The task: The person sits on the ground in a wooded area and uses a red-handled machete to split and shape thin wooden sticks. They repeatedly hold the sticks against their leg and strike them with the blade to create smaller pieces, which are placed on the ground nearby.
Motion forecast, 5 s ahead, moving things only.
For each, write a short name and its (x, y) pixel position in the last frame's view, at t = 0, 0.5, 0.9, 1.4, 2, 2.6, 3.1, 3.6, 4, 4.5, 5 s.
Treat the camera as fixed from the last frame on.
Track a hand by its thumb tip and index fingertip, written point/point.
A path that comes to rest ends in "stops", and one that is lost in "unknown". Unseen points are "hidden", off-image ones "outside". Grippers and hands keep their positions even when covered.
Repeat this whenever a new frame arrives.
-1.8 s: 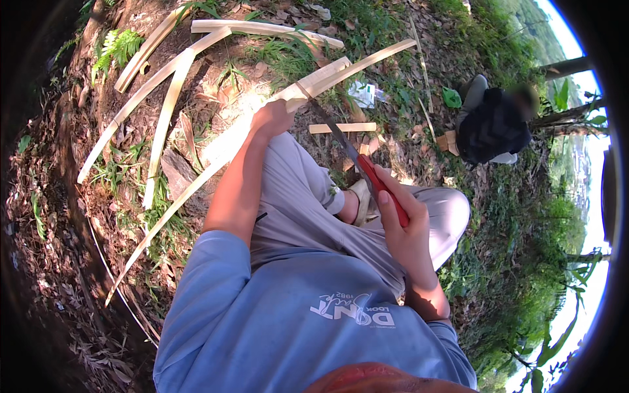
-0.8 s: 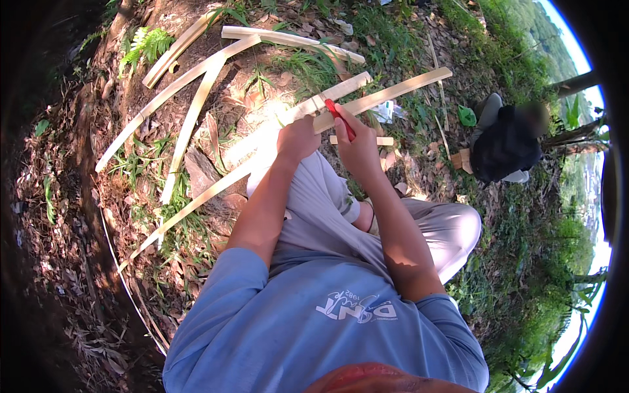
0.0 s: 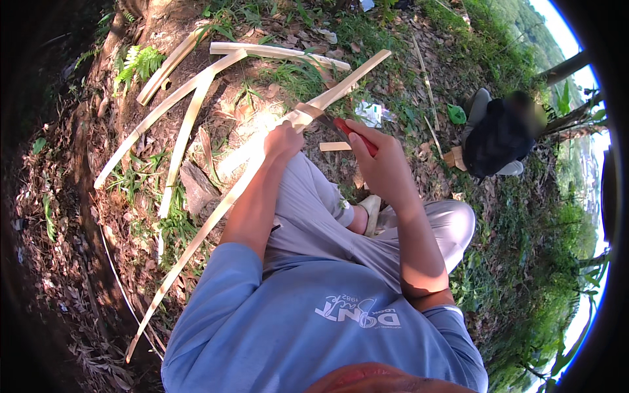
red-handled hand saw: (336, 122) (316, 115) (319, 117) (336, 150) (367, 198) (334, 154) (335, 138) (352, 180) (461, 179) (370, 159) (449, 124)
long bamboo strip: (251, 175) (254, 170) (253, 168) (249, 172) (252, 173) (249, 169) (249, 174) (249, 171) (256, 162) (255, 167) (238, 180)
right hand: (359, 135)/(355, 125) (332, 127)/(329, 116) (334, 142)/(333, 128) (356, 182)/(355, 161) (393, 246)/(392, 219) (353, 188)/(350, 166) (355, 168)/(354, 148) (373, 220)/(373, 195) (471, 274)/(480, 248) (379, 226)/(376, 201) (438, 203)/(453, 177)

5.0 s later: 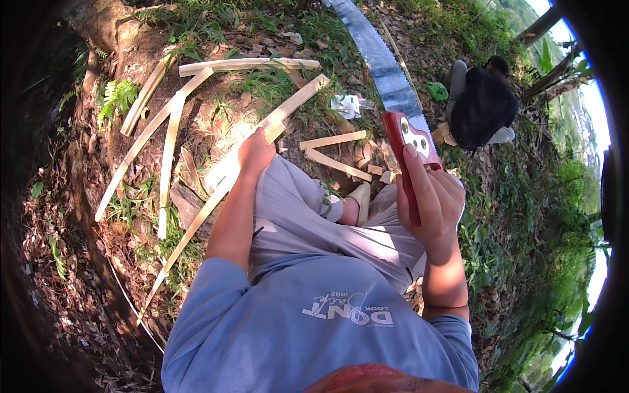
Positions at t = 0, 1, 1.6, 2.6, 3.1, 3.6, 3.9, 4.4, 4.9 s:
red-handled hand saw: (393, 90) (416, 127) (422, 122) (421, 123) (415, 131) (418, 136) (415, 139) (414, 143) (417, 151)
short bamboo slat: (333, 140) (333, 140) (333, 140) (332, 141) (325, 142) (308, 102) (188, 68) (139, 100) (141, 104)
short bamboo slat: (339, 165) (351, 160) (359, 139) (344, 137) (329, 135) (301, 90) (180, 63) (137, 97) (140, 102)
left hand: (270, 144)/(262, 139) (334, 173)/(338, 166) (331, 151)/(334, 143) (325, 147)/(326, 139) (329, 148)/(327, 134) (298, 127)/(286, 115) (190, 91)/(176, 85) (138, 103)/(133, 102) (137, 98)/(131, 95)
right hand: (403, 174)/(407, 143) (418, 124)/(417, 124) (421, 121)/(419, 122) (419, 121)/(419, 123) (424, 124)/(422, 125) (425, 124)/(421, 126) (425, 126)/(422, 128) (428, 130)/(424, 132) (432, 135)/(430, 137)

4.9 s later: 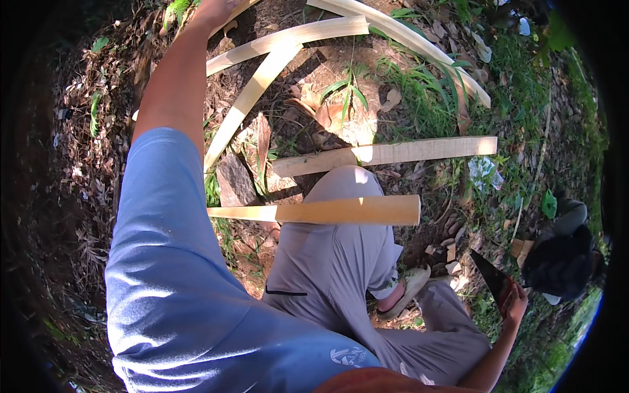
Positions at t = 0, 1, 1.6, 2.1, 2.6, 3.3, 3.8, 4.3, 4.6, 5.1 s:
red-handled hand saw: (494, 278) (504, 267) (504, 275) (502, 281) (493, 299) (507, 290) (507, 291) (506, 303) (508, 303) (505, 308)
long bamboo strip: (285, 213) (285, 213) (285, 213) (285, 213) (252, 205) (238, 207) (235, 204) (273, 247) (312, 243) (325, 204)
left hand: (229, 2)/outside (354, 280)/(345, 269) (426, 284)/(425, 256) (427, 330)/(432, 320) (271, 202)/(271, 185) (272, 212)/(264, 190) (267, 205)/(258, 201) (385, 287)/(379, 274) (435, 291)/(437, 277) (210, 206)/(201, 207)
right hand: (516, 281)/(513, 279) (522, 268)/(518, 265) (523, 271)/(514, 275) (521, 277)/(516, 281) (518, 291)/(512, 298) (537, 304)/(535, 304) (534, 311)/(536, 303) (540, 311)/(533, 306) (542, 322)/(531, 312) (542, 324)/(533, 314)

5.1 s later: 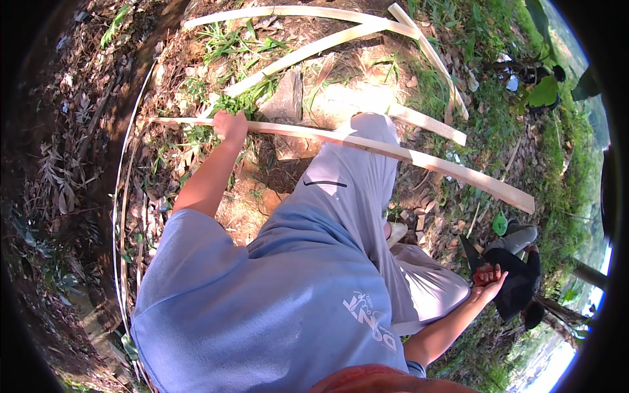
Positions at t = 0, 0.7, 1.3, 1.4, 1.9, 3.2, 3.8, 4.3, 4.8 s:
red-handled hand saw: (474, 259) (473, 263) (473, 255) (472, 256) hidden (479, 333) (420, 336) (366, 332) hidden
long bamboo strip: (344, 140) (343, 128) (382, 107) (403, 118) (472, 125) (588, 282) (501, 302) (499, 308) (491, 303)
left hand: (242, 112)/(230, 112) (233, 103)/(234, 107) (275, 17)/(278, 18) (313, 12)/(311, 9) (476, 75)/(467, 55) (548, 325)/(564, 313) (468, 311)/(479, 296) (466, 304)/(470, 296) (418, 339)/(441, 311)
right hand: (508, 271)/(499, 264) (505, 272)/(497, 267) (495, 258)/(489, 258) (492, 260)/(487, 263) (482, 268)/(477, 267) (451, 328)/(456, 334) (355, 345)/(359, 352) (353, 345)/(360, 346) (386, 334)/(391, 336)

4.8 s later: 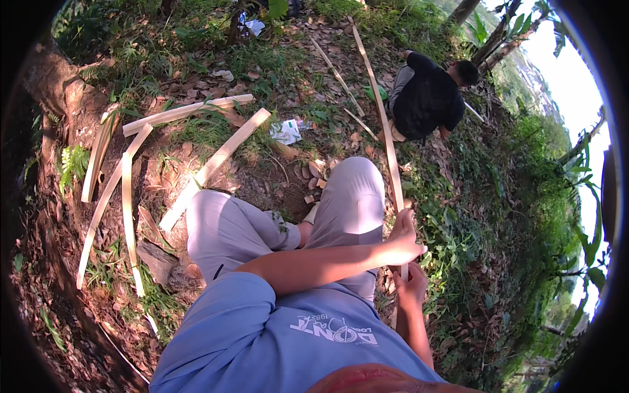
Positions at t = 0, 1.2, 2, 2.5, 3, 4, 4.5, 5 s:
red-handled hand saw: hidden (404, 200) (429, 223) (362, 120) (368, 136) (357, 144) (355, 151) (354, 149)
long bamboo strip: (393, 167) (322, 97) stops
left hand: (420, 242)/(403, 207) (385, 176)/(379, 138) (228, 177)/(218, 188) (198, 199)/(174, 197) (212, 200)/(191, 196) (135, 187)/(140, 186) (296, 226)/(317, 232) (169, 210)/(164, 194)
right hand: (397, 273)/(404, 268) (412, 182)/(422, 187) (455, 225)/(459, 222) (395, 98)/(397, 98) (385, 119)/(385, 121) (367, 123)/(367, 126) stops

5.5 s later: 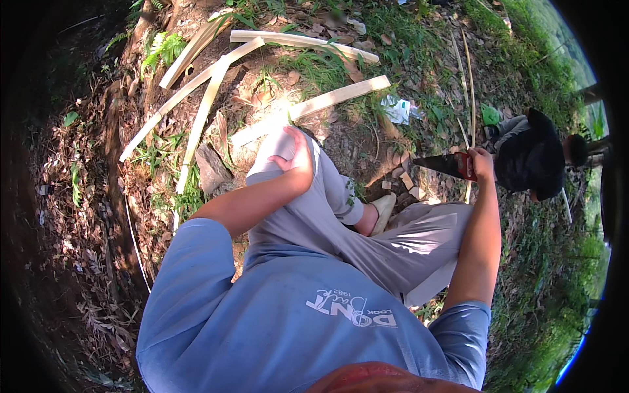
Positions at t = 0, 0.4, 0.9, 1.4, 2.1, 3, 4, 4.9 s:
red-handled hand saw: (445, 164) (450, 168) (453, 167) (426, 170) (416, 175) (349, 97) (350, 84) hidden
left hand: (265, 156)/(288, 130) (264, 157)/(286, 131) (348, 149)/(354, 138) (387, 167)/(400, 136) (377, 145)/(382, 137) (354, 97)/(355, 94) (352, 80)/(355, 77) unknown
right hand: (469, 148)/(467, 151) (466, 149)/(465, 153) (469, 158)/(469, 157) (459, 185)/(464, 181) (449, 216)/(456, 208) (217, 244)/(195, 179) (341, 152)/(355, 136) (276, 192)/(257, 167)

